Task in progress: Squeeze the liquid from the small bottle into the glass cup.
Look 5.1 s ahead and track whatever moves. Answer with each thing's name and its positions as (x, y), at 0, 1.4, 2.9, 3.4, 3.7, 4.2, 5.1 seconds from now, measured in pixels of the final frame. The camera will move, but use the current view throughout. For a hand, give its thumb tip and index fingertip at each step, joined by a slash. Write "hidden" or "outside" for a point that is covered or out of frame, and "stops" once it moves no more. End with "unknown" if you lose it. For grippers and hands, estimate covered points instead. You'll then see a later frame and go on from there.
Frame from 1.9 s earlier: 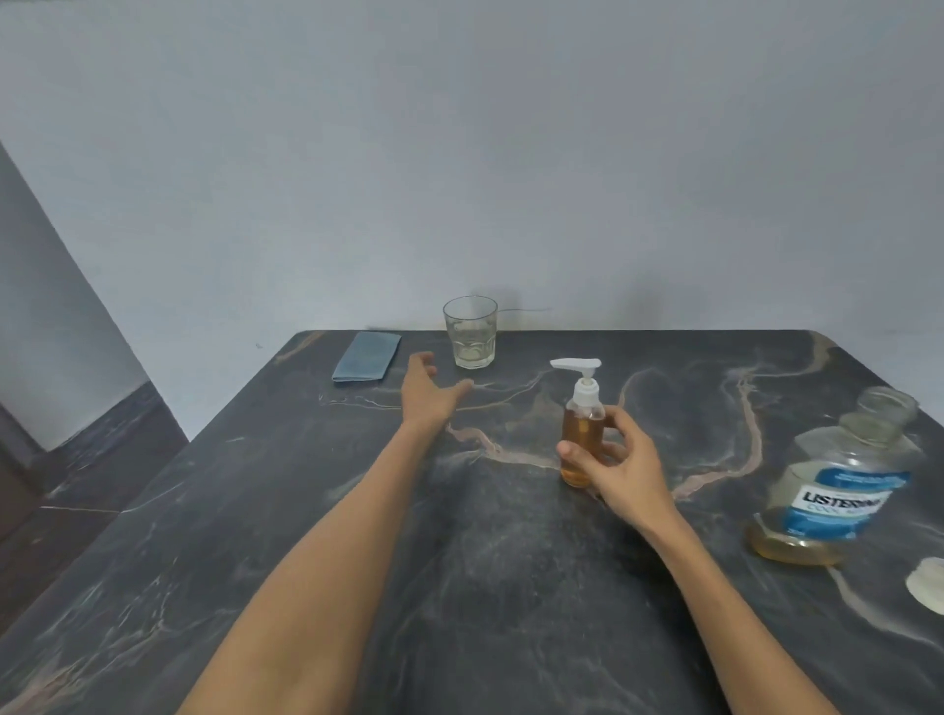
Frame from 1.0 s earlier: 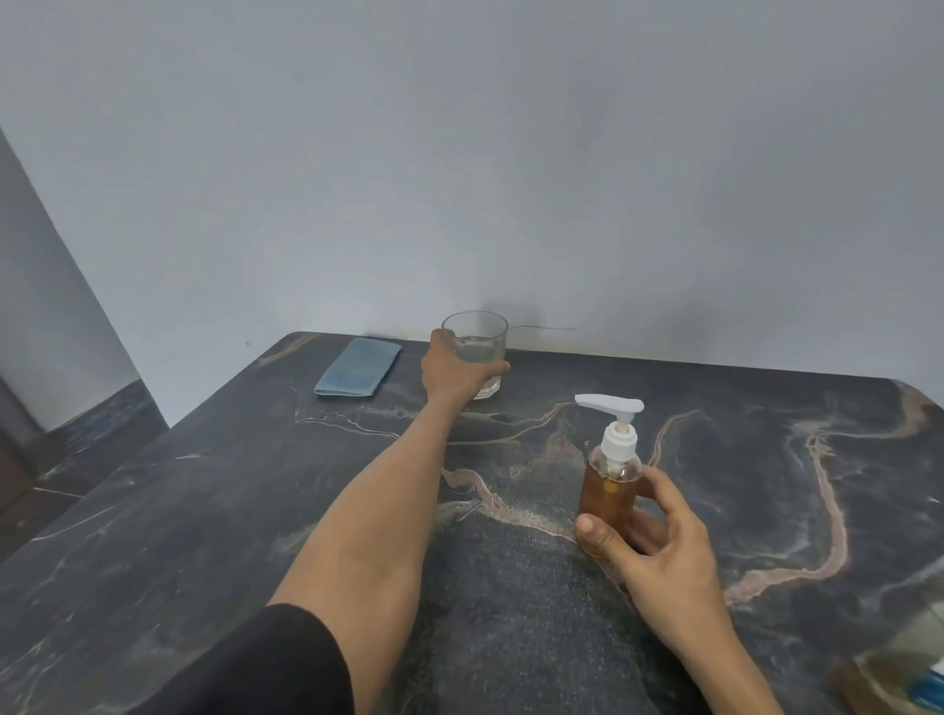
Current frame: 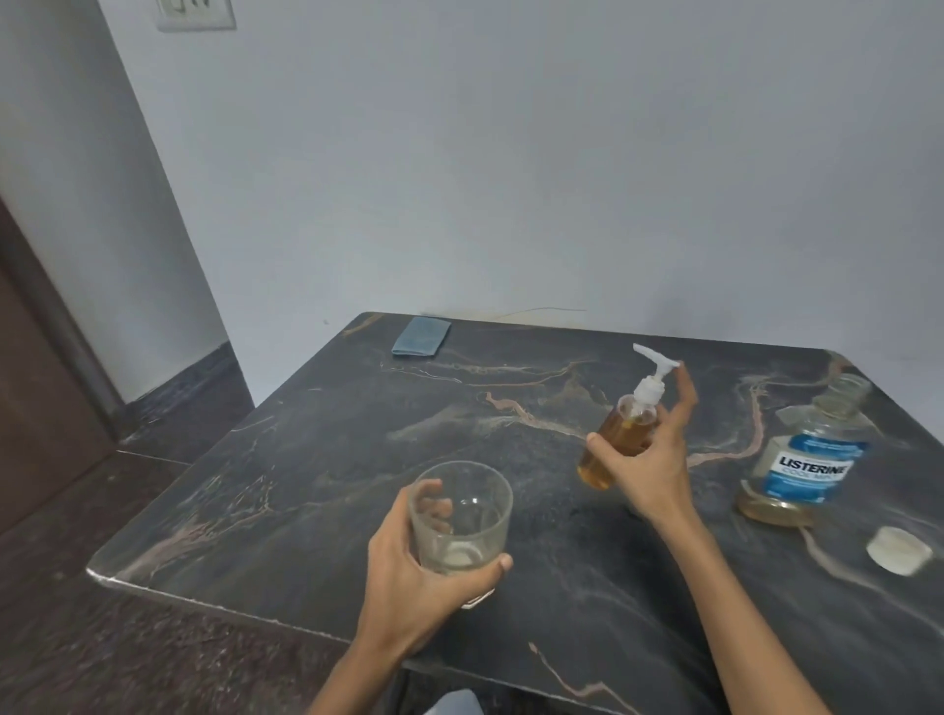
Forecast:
clear drinking glass: (462, 531) (484, 530) stops
small amber pump bottle: (624, 427) (587, 535) (580, 558) (579, 556) (576, 555) stops
left hand: (510, 577)/(454, 488) (532, 563)/(467, 494) stops
right hand: (585, 436)/(672, 363) (569, 563)/(519, 445) (563, 577)/(517, 486) (561, 573)/(515, 484) (557, 570)/(517, 484) (562, 563)/(517, 480) (558, 557)/(510, 466)

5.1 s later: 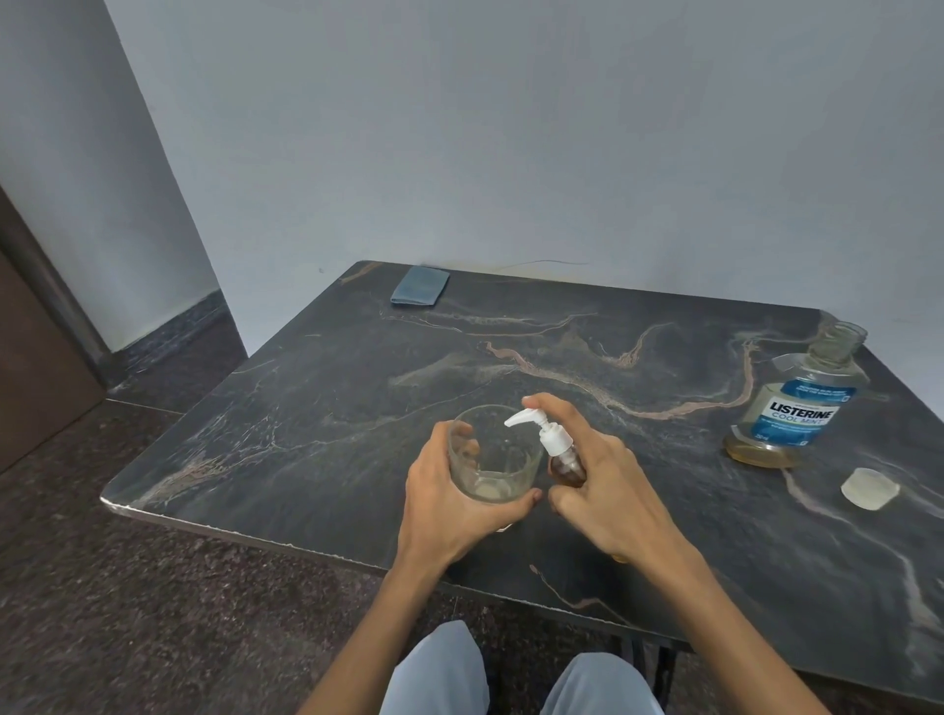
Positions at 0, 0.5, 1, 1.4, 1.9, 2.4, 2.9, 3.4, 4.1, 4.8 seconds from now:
clear drinking glass: (494, 463) (496, 462) (496, 463) (482, 437) (484, 272) (485, 263) (489, 270) stops
small amber pump bottle: (574, 481) (579, 483) (603, 459) (589, 385) (575, 275) stops
left hand: (539, 499)/(479, 433) (539, 498)/(479, 434) (542, 502)/(480, 432) (533, 482)/(472, 409) (517, 284)/(464, 254) (511, 272)/(465, 249) (514, 277)/(469, 255) (515, 280)/(470, 257) (506, 301)/(421, 264) (609, 390)/(507, 316)
right hand: (560, 489)/(518, 403) (562, 496)/(533, 394) (564, 456)/(613, 357) (565, 384)/(604, 335) (559, 270)/(569, 242) (566, 269)/(577, 245) (564, 274)/(570, 252) (563, 276)/(570, 256) (566, 296)/(597, 273) (649, 405)/(671, 360)

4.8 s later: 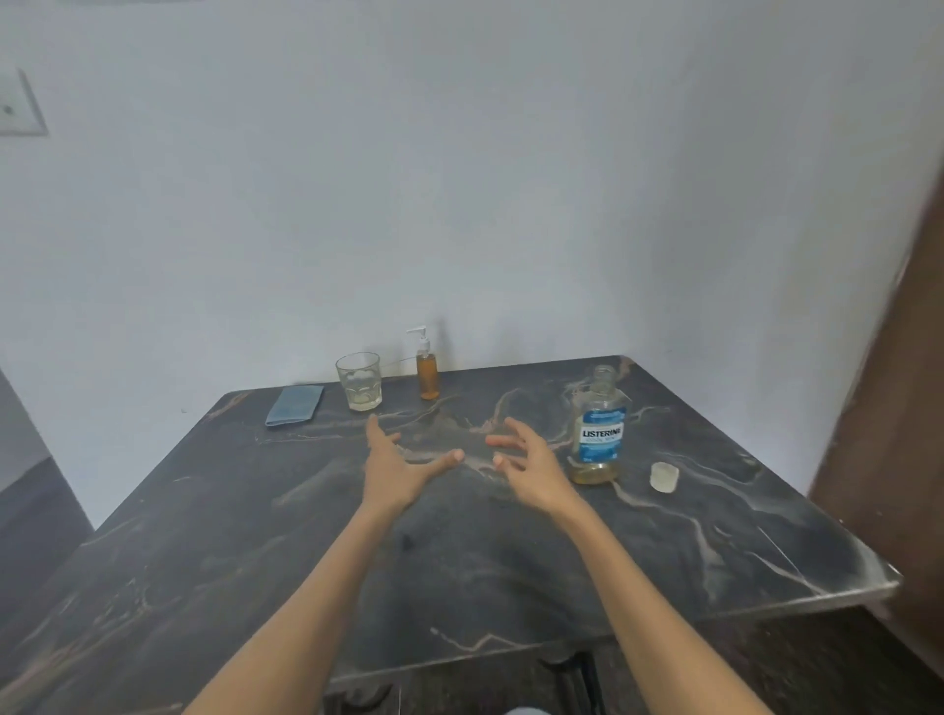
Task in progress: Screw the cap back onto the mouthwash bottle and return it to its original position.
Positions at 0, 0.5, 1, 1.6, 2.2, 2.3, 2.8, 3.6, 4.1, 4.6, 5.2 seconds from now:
translucent mouthwash cap: (664, 476) (664, 476) (664, 476) (658, 475) (673, 394) (655, 367) (612, 371) (611, 387) stops
left hand: (463, 453)/(373, 414) (562, 471)/(484, 420) (615, 442)/(554, 399) (608, 442)/(584, 420) (611, 454)/(591, 428) (610, 456)/(589, 428) (611, 456)/(592, 432) stops
right hand: (497, 457)/(506, 418) (654, 454)/(665, 442) (648, 459)/(663, 440) (644, 479)/(647, 454) (644, 396)/(678, 376) (627, 381)/(647, 349) (612, 389)/(586, 374) (572, 365)/(635, 368) (611, 384)/(589, 374) (585, 367)/(615, 369) (584, 380)/(622, 376)

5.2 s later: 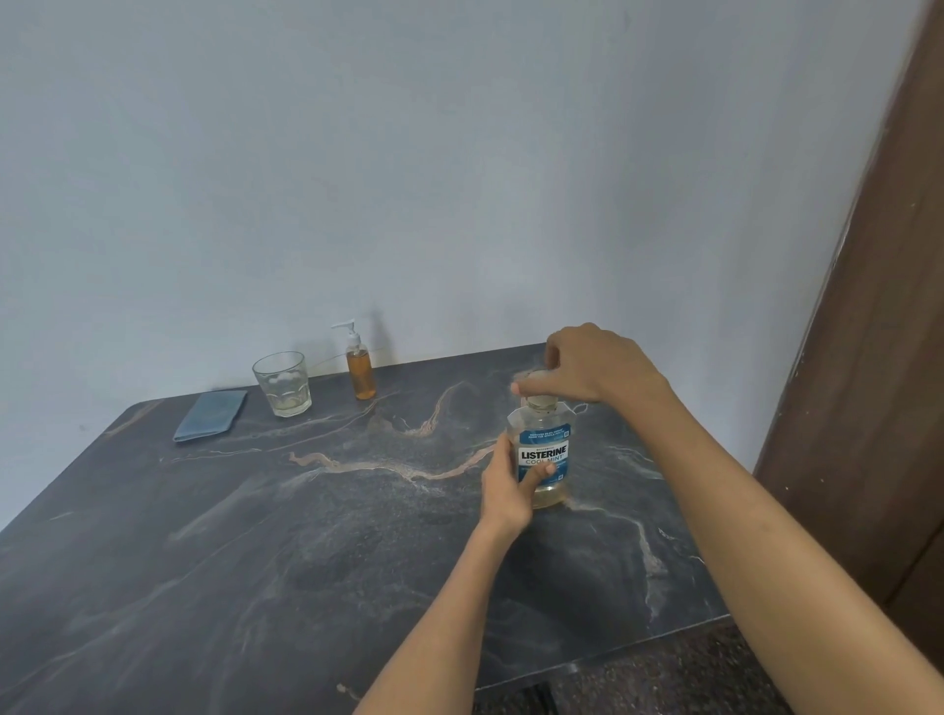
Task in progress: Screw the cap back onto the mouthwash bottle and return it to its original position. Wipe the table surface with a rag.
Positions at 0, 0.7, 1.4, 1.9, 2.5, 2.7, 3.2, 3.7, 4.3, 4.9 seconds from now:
Listerine mouthwash bottle: (543, 447) (541, 447) (540, 446) (542, 448) (466, 345) (456, 343) stops
translucent mouthwash cap: (540, 388) (543, 387) (543, 388) (541, 386) (465, 295) (452, 299) stops
left hand: (549, 462)/(534, 439) (545, 468)/(529, 444) (521, 491)/(506, 447) (518, 496)/(498, 461) (450, 382)/(437, 360) (443, 376)/(435, 357) (441, 375)/(433, 356) (438, 391)/(419, 371) (338, 455)/(316, 423) (171, 492)/(141, 475)
right hand: (512, 380)/(556, 373) (563, 461)/(554, 449) (564, 477)/(561, 450) (561, 478)/(561, 462) (478, 385)/(481, 360) (470, 378)/(471, 356) (467, 372)/(469, 352) (473, 386)/(485, 356) (463, 448)/(469, 403) (252, 482)/(249, 444)

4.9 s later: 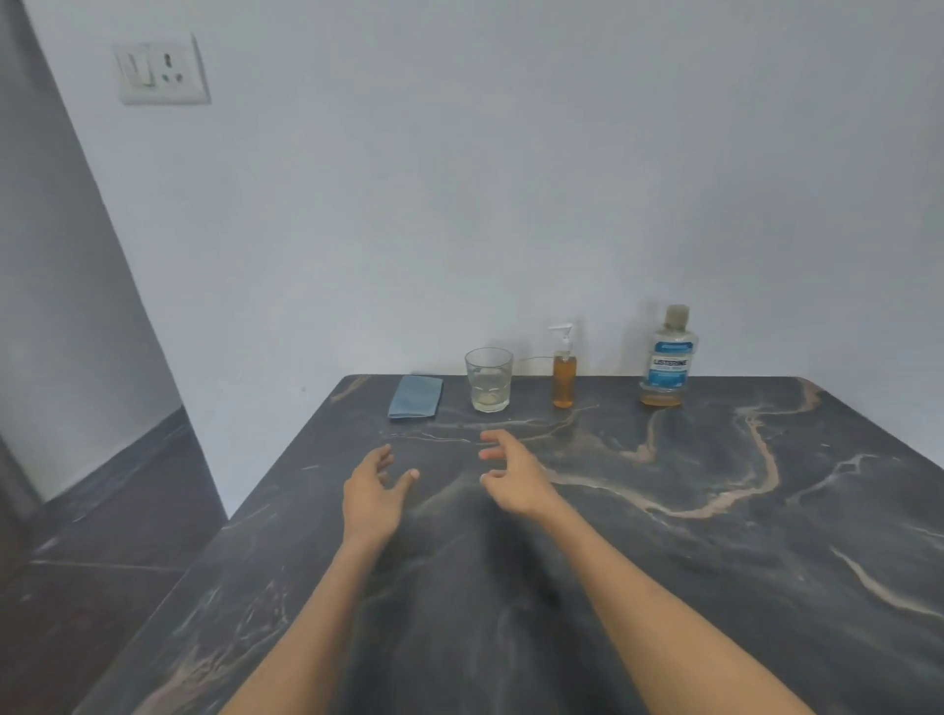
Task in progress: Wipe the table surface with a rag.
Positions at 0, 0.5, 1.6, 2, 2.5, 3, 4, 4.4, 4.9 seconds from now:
folded blue rag: (416, 397) (416, 397) (384, 502) (313, 540) (355, 598) (338, 581) (338, 637) (177, 643) (125, 645)
left hand: (416, 471)/(386, 447) (390, 415)/(359, 393) (389, 520)/(368, 518) (309, 577)/(299, 547) (386, 646)/(341, 581) (372, 697)/(296, 593) outside/(155, 644) (138, 703)/(78, 667) outside/(34, 708)
right hand: (486, 477)/(480, 437) (416, 423)/(413, 393) (390, 535)/(389, 531) (349, 585)/(329, 588) (327, 623)/(343, 605) (286, 592)/(346, 540) (323, 667)/(314, 589) (156, 681)/(146, 616) (126, 669)/(100, 641)

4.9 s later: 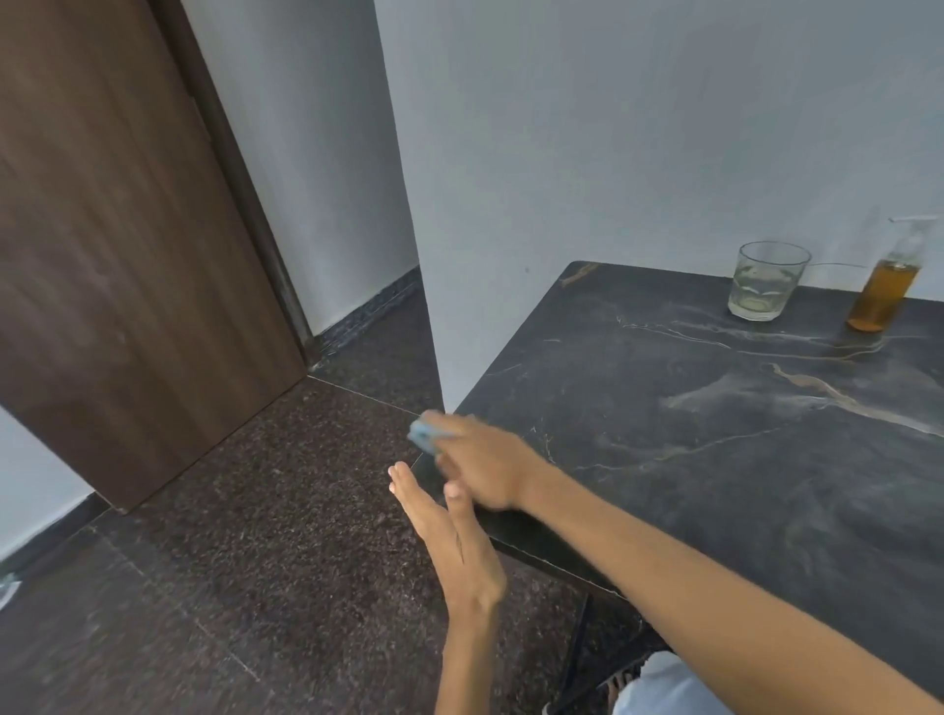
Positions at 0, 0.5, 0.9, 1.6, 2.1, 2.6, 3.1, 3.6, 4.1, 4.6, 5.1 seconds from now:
folded blue rag: (432, 439) (609, 392) (632, 541) (728, 441) (817, 478) (928, 555) outside outside outside outside outside
left hand: (457, 480)/(396, 459) (499, 473)/(435, 460) (519, 485)/(452, 470) (586, 483)/(521, 461) (591, 490)/(528, 465) (608, 504)/(544, 476) (825, 562)/(705, 491) (919, 574)/(808, 497) outside/(913, 512) outside outside
right hand: (439, 455)/(416, 430) (609, 399)/(596, 369) (656, 565)/(605, 513) (661, 440)/(686, 408) (767, 485)/(761, 430) (877, 544)/(863, 477) outside outside outside outside outside

